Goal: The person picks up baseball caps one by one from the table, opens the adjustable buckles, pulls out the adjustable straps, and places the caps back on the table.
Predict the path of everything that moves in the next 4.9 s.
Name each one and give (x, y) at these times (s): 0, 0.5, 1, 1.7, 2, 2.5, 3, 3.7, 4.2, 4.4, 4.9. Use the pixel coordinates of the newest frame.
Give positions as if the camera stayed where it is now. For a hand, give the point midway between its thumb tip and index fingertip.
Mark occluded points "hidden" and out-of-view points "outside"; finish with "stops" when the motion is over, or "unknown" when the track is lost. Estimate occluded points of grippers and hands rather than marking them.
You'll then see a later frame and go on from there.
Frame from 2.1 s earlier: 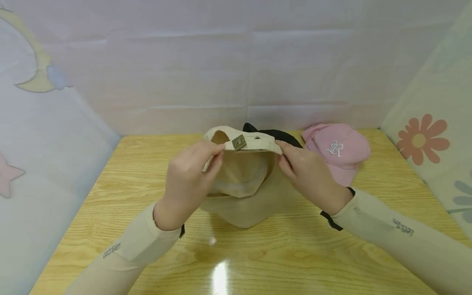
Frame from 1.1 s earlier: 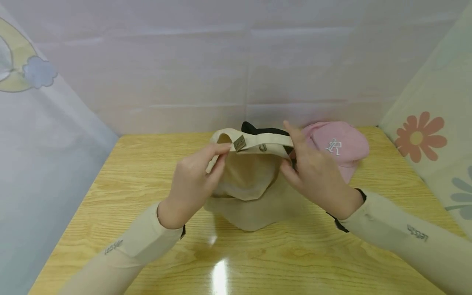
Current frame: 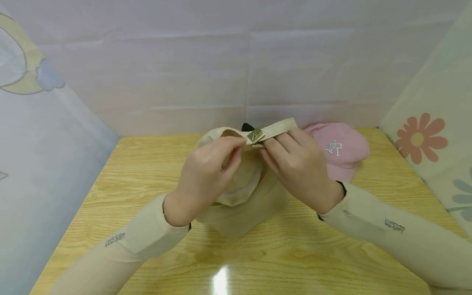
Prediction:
beige baseball cap: (242, 181) (243, 194) (246, 193) (249, 196) (253, 194) (253, 194) (251, 195) (253, 195) (253, 194) (254, 189) (254, 188)
right hand: (269, 142) (269, 150) (273, 153) (278, 158) (282, 154) (281, 155) (279, 154) (283, 156) stops

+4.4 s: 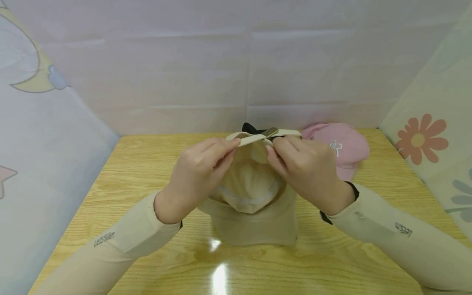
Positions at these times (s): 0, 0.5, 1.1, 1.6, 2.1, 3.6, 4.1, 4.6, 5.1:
beige baseball cap: (250, 189) (250, 188) (251, 190) (253, 190) (252, 189) (257, 178) (257, 178) (259, 168) (257, 165)
left hand: (241, 147) (248, 145) (244, 146) (242, 144) (244, 145) (236, 140) (236, 141) (233, 150) (257, 176)
right hand: (282, 151) (280, 153) (283, 152) (285, 150) (284, 152) (294, 139) (293, 139) (302, 132) (297, 132)

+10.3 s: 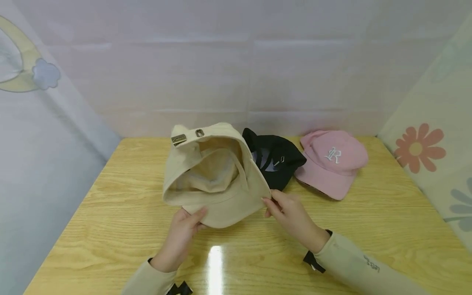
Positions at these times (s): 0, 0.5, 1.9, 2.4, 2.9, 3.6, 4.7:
beige baseball cap: (214, 175) (198, 175) (180, 172) (179, 163) stops
left hand: (212, 208) (196, 203) (183, 195) (176, 186) (161, 186) (170, 190) (181, 193)
right hand: (267, 204) (282, 199) (313, 196) (314, 195) (318, 192) (326, 192) unknown

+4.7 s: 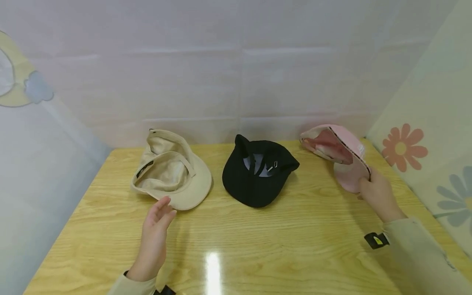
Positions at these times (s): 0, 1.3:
left hand: (174, 203) (189, 194)

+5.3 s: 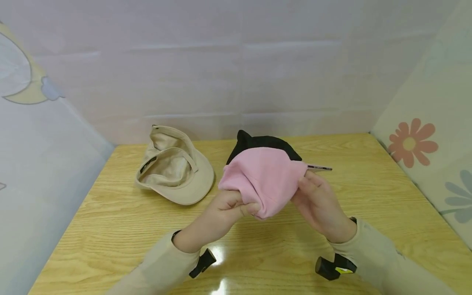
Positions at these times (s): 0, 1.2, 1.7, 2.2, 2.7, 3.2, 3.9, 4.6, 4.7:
pink baseball cap: (265, 180) (296, 173) (295, 173) (292, 175) (290, 176) (291, 173) (287, 175) stops
left hand: (263, 213) (256, 196) (271, 199) (270, 200) (271, 205) (270, 206) (272, 210) (272, 213) (273, 214)
right hand: (296, 175) (312, 161) (306, 163) (302, 165) (304, 161) (293, 170) (292, 172) (296, 168) (295, 169)

